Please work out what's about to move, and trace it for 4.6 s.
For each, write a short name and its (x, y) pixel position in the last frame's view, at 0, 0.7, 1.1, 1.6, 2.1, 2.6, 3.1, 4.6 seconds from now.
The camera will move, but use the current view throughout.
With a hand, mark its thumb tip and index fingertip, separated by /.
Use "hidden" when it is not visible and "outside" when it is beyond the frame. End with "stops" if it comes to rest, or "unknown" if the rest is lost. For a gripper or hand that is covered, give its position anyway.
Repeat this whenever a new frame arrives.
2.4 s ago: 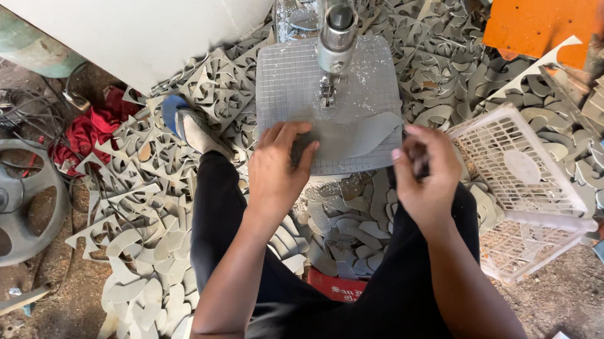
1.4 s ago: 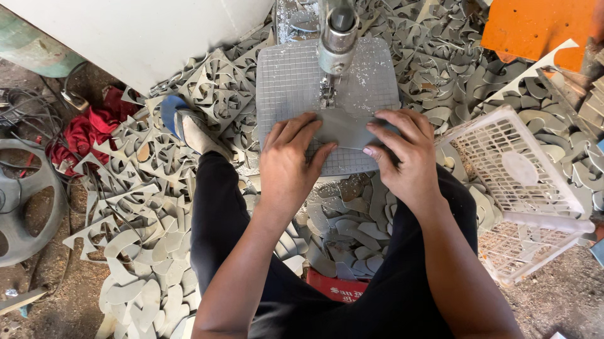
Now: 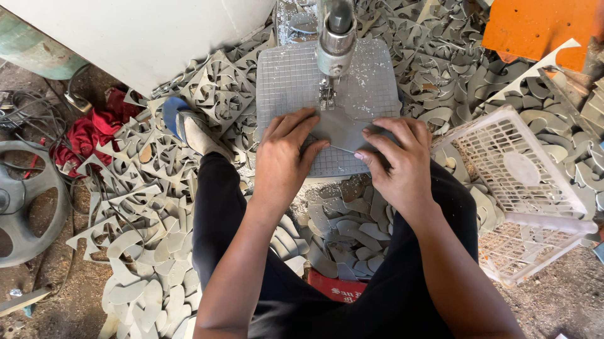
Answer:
left hand: (326, 145)/(316, 116) (326, 144)/(316, 116) (326, 144)/(315, 114) (326, 142)/(315, 113) (308, 134)/(300, 110) (348, 148)/(291, 96) stops

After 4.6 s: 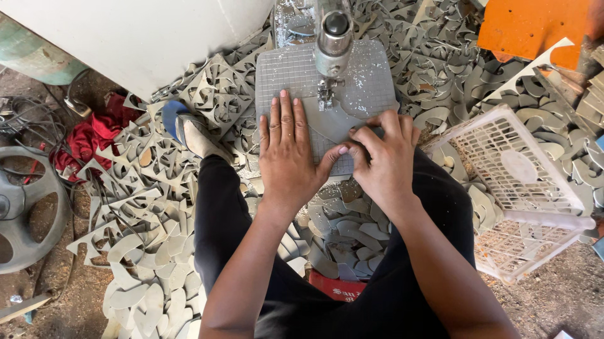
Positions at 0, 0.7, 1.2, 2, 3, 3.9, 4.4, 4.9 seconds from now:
left hand: (345, 146)/(292, 99) (324, 135)/(292, 100) (317, 136)/(291, 99) stops
right hand: (353, 146)/(354, 139) (341, 143)/(355, 137) (339, 144)/(355, 138) (353, 148)/(362, 123) (344, 148)/(358, 125) (338, 147)/(354, 129) (349, 148)/(360, 124) (355, 143)/(363, 117)

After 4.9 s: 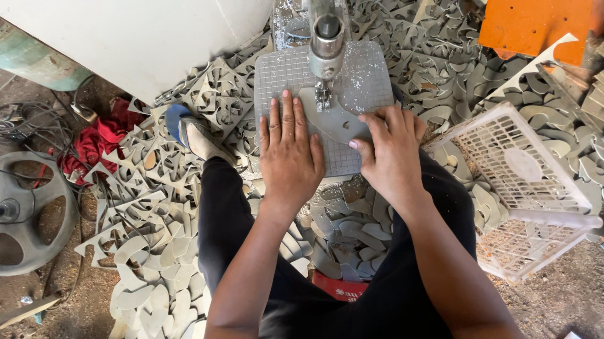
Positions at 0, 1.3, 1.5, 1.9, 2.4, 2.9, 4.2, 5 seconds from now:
right hand: (354, 143)/(362, 118) (347, 142)/(359, 118) (347, 142)/(358, 118) (342, 142)/(357, 120) (341, 141)/(357, 121) (337, 142)/(355, 122) (327, 138)/(348, 124) (342, 167)/(344, 121)

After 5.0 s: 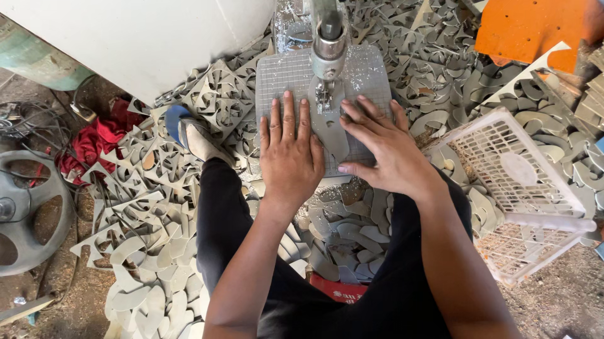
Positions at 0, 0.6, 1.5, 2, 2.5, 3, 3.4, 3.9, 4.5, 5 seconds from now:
curved gray sheet piece: (328, 124) (327, 122) (327, 120) (323, 117) (321, 115) (320, 110) (319, 107) (320, 104) (324, 101) (327, 98)
left hand: (313, 137)/(301, 99) (324, 148)/(304, 108) (340, 151)/(305, 108) (323, 154)/(305, 107) (316, 150)/(304, 106) (308, 145)/(302, 107) (301, 140)/(297, 105) (299, 134)/(290, 105) (294, 124)/(289, 109) (290, 117)/(291, 108)
right hand: (341, 168)/(344, 123) (338, 163)/(342, 108) (349, 140)/(337, 113) (348, 142)/(338, 114) (347, 139)/(339, 111) (346, 139)/(338, 112) (346, 140)/(338, 114) (346, 139)/(339, 114) (342, 141)/(341, 111) (344, 144)/(348, 112)

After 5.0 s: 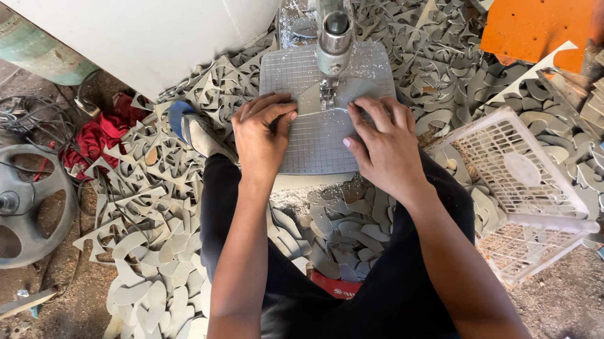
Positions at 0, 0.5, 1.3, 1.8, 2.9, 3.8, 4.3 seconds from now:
curved gray sheet piece: (330, 95) (333, 94) (335, 92) (312, 76) (371, 175) hidden hidden
left hand: (294, 114)/(294, 104) (295, 107)/(294, 98) (298, 92)/(297, 83) (290, 105)/(290, 99) (316, 190)/(334, 176) (337, 211)/(339, 182) (331, 210)/(321, 198)
right hand: (347, 141)/(352, 110) (343, 142)/(351, 111) (333, 146)/(350, 112) (363, 140)/(371, 119) (412, 181)/(420, 186) (416, 142)/(418, 109) (378, 123)/(400, 92)

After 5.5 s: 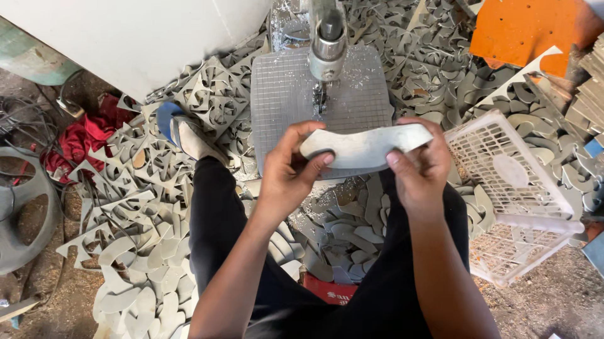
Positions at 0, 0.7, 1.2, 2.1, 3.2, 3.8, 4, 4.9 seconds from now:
curved gray sheet piece: (363, 148) (332, 149) (331, 146) (332, 144) (328, 126) (327, 122) (326, 121) (325, 116)
left hand: (331, 156)/(322, 128) (319, 154)/(311, 135) (302, 147)/(290, 133) (304, 146)/(287, 135) (315, 145)/(294, 123) (316, 141)/(296, 117) (316, 140)/(296, 117) (309, 133)/(295, 103)
right hand: (390, 151)/(408, 122) (353, 166)/(346, 132) (354, 158)/(359, 134) (355, 153)/(364, 122) (350, 140)/(356, 113) (350, 133)/(354, 104) (349, 133)/(354, 103) (341, 131)/(357, 108)

